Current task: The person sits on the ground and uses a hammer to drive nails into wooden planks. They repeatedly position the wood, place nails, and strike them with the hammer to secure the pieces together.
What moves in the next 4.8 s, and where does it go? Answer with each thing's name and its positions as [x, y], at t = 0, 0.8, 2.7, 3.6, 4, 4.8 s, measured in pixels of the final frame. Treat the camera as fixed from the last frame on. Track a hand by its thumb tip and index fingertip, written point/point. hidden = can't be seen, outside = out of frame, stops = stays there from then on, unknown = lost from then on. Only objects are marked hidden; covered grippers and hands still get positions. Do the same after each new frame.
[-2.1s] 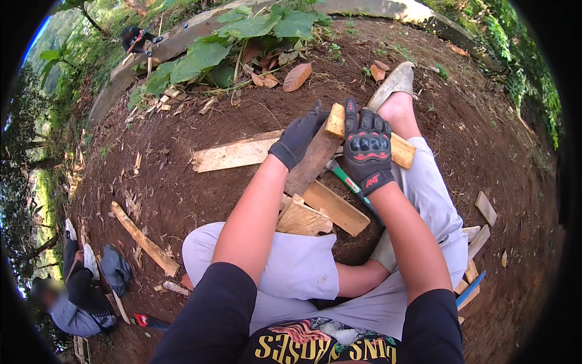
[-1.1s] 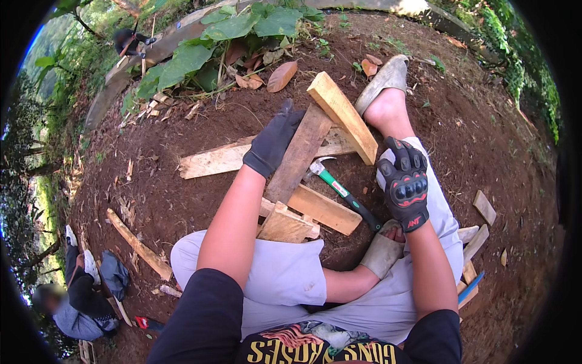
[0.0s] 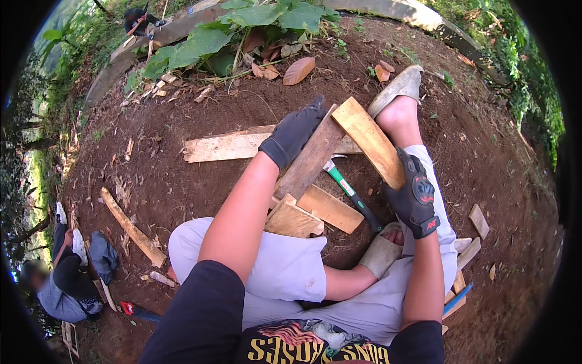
short yellow wooden plank: [370, 142] [367, 150] [358, 149] [359, 161] stops
dark brown wooden plank: [311, 157] [310, 171] [307, 147] stops
green-handled claw hammer: [349, 190] [349, 190] [349, 190] [331, 185] [374, 284] [209, 261]
yellow and white nail packet: hidden hidden hidden [442, 261] [442, 261] [434, 242]
left hand: [320, 102]/[330, 112] [346, 140]/[343, 116] [119, 227]/[116, 210] [150, 278]/[156, 281] [143, 244]/[141, 223] [210, 242]/[213, 249]
right hand: [388, 186]/[401, 150] [391, 188]/[398, 155] [369, 177]/[378, 154] [332, 169]/[332, 164] [347, 242]/[343, 233] [432, 244]/[439, 238]

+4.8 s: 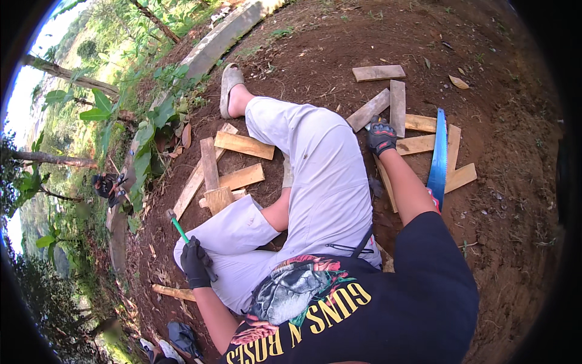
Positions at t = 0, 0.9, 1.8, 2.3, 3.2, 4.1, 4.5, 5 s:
green-handled claw hammer: [188, 243] [188, 239] [184, 241] [185, 238] [189, 235] [187, 240] [201, 170] [227, 114]
yellow and white nail packet: [373, 126] [364, 84] [230, 152] [244, 154] [228, 151] [381, 166] [381, 166] hidden
left hand: [192, 239]/[197, 243] [195, 236]/[203, 239] [198, 235]/[206, 237] [198, 236]/[207, 237] [192, 233]/[201, 237] [198, 234]/[206, 238] [240, 157]/[248, 149] [223, 149]/[222, 145]
right hand: [372, 129]/[376, 119] [378, 83]/[377, 88] [239, 158]/[247, 157] [256, 157]/[264, 144] [246, 150]/[240, 147] [397, 125]/[405, 115] [239, 189]/[239, 182] [251, 125]/[262, 122]

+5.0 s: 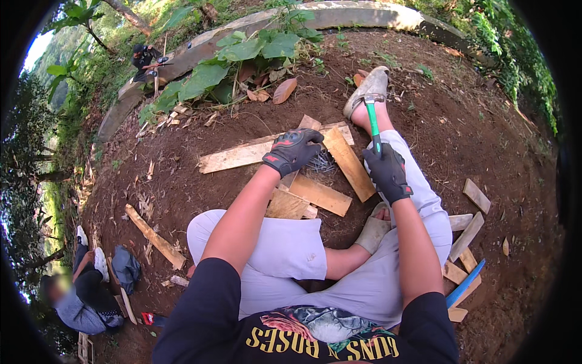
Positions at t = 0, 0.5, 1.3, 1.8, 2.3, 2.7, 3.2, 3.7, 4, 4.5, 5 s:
short yellow wooden plank: [348, 164] [348, 164] [348, 164] [339, 164] [338, 154] stops
green-handled claw hammer: [376, 136] [356, 147] [352, 148] [352, 147] [343, 151] [345, 151] [345, 151] [344, 149] [348, 151] [346, 150] [343, 151]
small metal nail: hidden hidden [318, 147] [315, 133] [319, 132] [322, 130] [326, 128] [325, 129] [329, 130] [328, 130] hidden
left hand: [321, 149]/[318, 140] [330, 163]/[325, 152] [316, 150]/[315, 146] [311, 134]/[308, 130] [311, 135]/[305, 134] [327, 136]/[325, 130] [323, 130]/[321, 128] [322, 131]/[320, 129] [325, 132]/[323, 129] [324, 133]/[322, 129] [329, 139]/[330, 131]
right hand: [367, 152]/[377, 157] [355, 166]/[362, 163] [354, 167]/[359, 161] [350, 169]/[358, 163] [335, 181]/[354, 168] [335, 178]/[354, 168] [336, 178]/[353, 170] [335, 177]/[353, 170] [339, 178]/[357, 172] [337, 178]/[355, 171] [335, 175]/[353, 169]

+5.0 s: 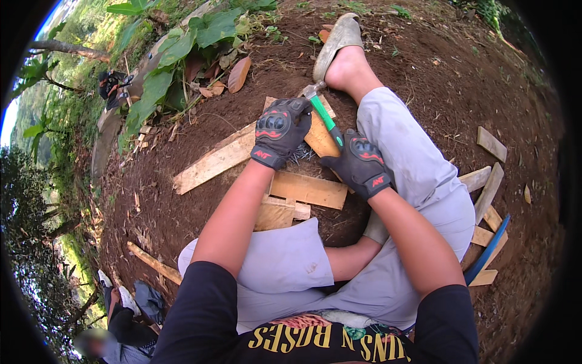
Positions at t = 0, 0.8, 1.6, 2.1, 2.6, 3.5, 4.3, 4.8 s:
green-handled claw hammer: [330, 126] [342, 122] [355, 114] [360, 139] [353, 144] [348, 143] [345, 144] [352, 134]
left hand: [307, 116]/[306, 106] [315, 116]/[314, 109] [315, 118]/[318, 111] [319, 116]/[320, 109] [323, 114]/[319, 107] [324, 114]/[321, 108] [323, 117]/[319, 107] [319, 172]/[302, 155]
right hand: [326, 158]/[347, 144] [344, 148]/[356, 145] [355, 138]/[363, 153] [368, 175]/[361, 168] [363, 174]/[355, 171] [359, 176]/[353, 173] [358, 174]/[352, 173] [350, 167]/[363, 162]

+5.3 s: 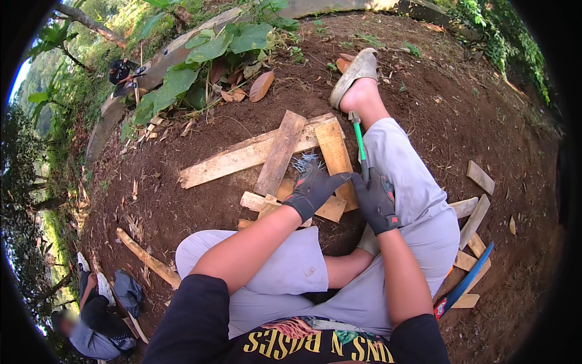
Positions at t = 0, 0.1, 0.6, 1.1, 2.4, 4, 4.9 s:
short yellow wooden plank: [337, 164] [344, 158] [356, 160] [354, 155] [332, 170] [315, 163] [318, 163]
green-handled claw hammer: [361, 149] [362, 148] [375, 148] [351, 153] [353, 150] [370, 125] [349, 148]
left hand: [346, 186]/[332, 173] [352, 180]/[337, 173] [359, 185]/[345, 163] [350, 188]/[347, 183] [340, 175]/[327, 168] [319, 159]/[302, 161] [321, 159]/[304, 163]
right hand: [356, 176]/[365, 181] [356, 175]/[366, 178] [366, 175]/[374, 176] [346, 182]/[353, 185] [340, 180]/[351, 180] [364, 165]/[365, 151] [354, 172]/[359, 164]

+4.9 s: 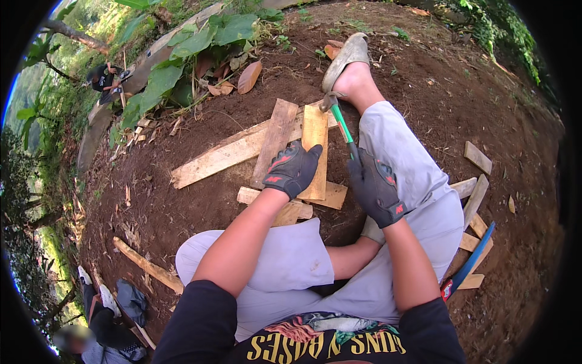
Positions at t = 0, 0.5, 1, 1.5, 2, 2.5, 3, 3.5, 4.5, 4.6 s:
short yellow wooden plank: [315, 152] [312, 152] [313, 153] [312, 151] [310, 152] [314, 149] [308, 127] [327, 136] [325, 165] [334, 156]
green-handled claw hammer: [346, 134] [360, 117] [365, 112] [350, 141] [347, 138] [346, 139] [336, 151] [332, 144] [324, 128] hidden
left hand: [317, 147]/[299, 153] [316, 148]/[298, 153] [317, 148]/[299, 154] [312, 140]/[297, 151] [310, 143]/[295, 149] [314, 139]/[303, 149] [306, 128]/[324, 141] [310, 135]/[326, 136] [281, 121]/[269, 106] [280, 121]/[272, 104]
right hand: [353, 158]/[357, 150] [363, 152]/[363, 144] [362, 151]/[361, 143] [357, 168]/[361, 166] [357, 168]/[361, 166] [356, 168]/[358, 165] [347, 177]/[350, 175] [347, 165]/[343, 155] [343, 179]/[347, 170] [344, 171]/[355, 166]

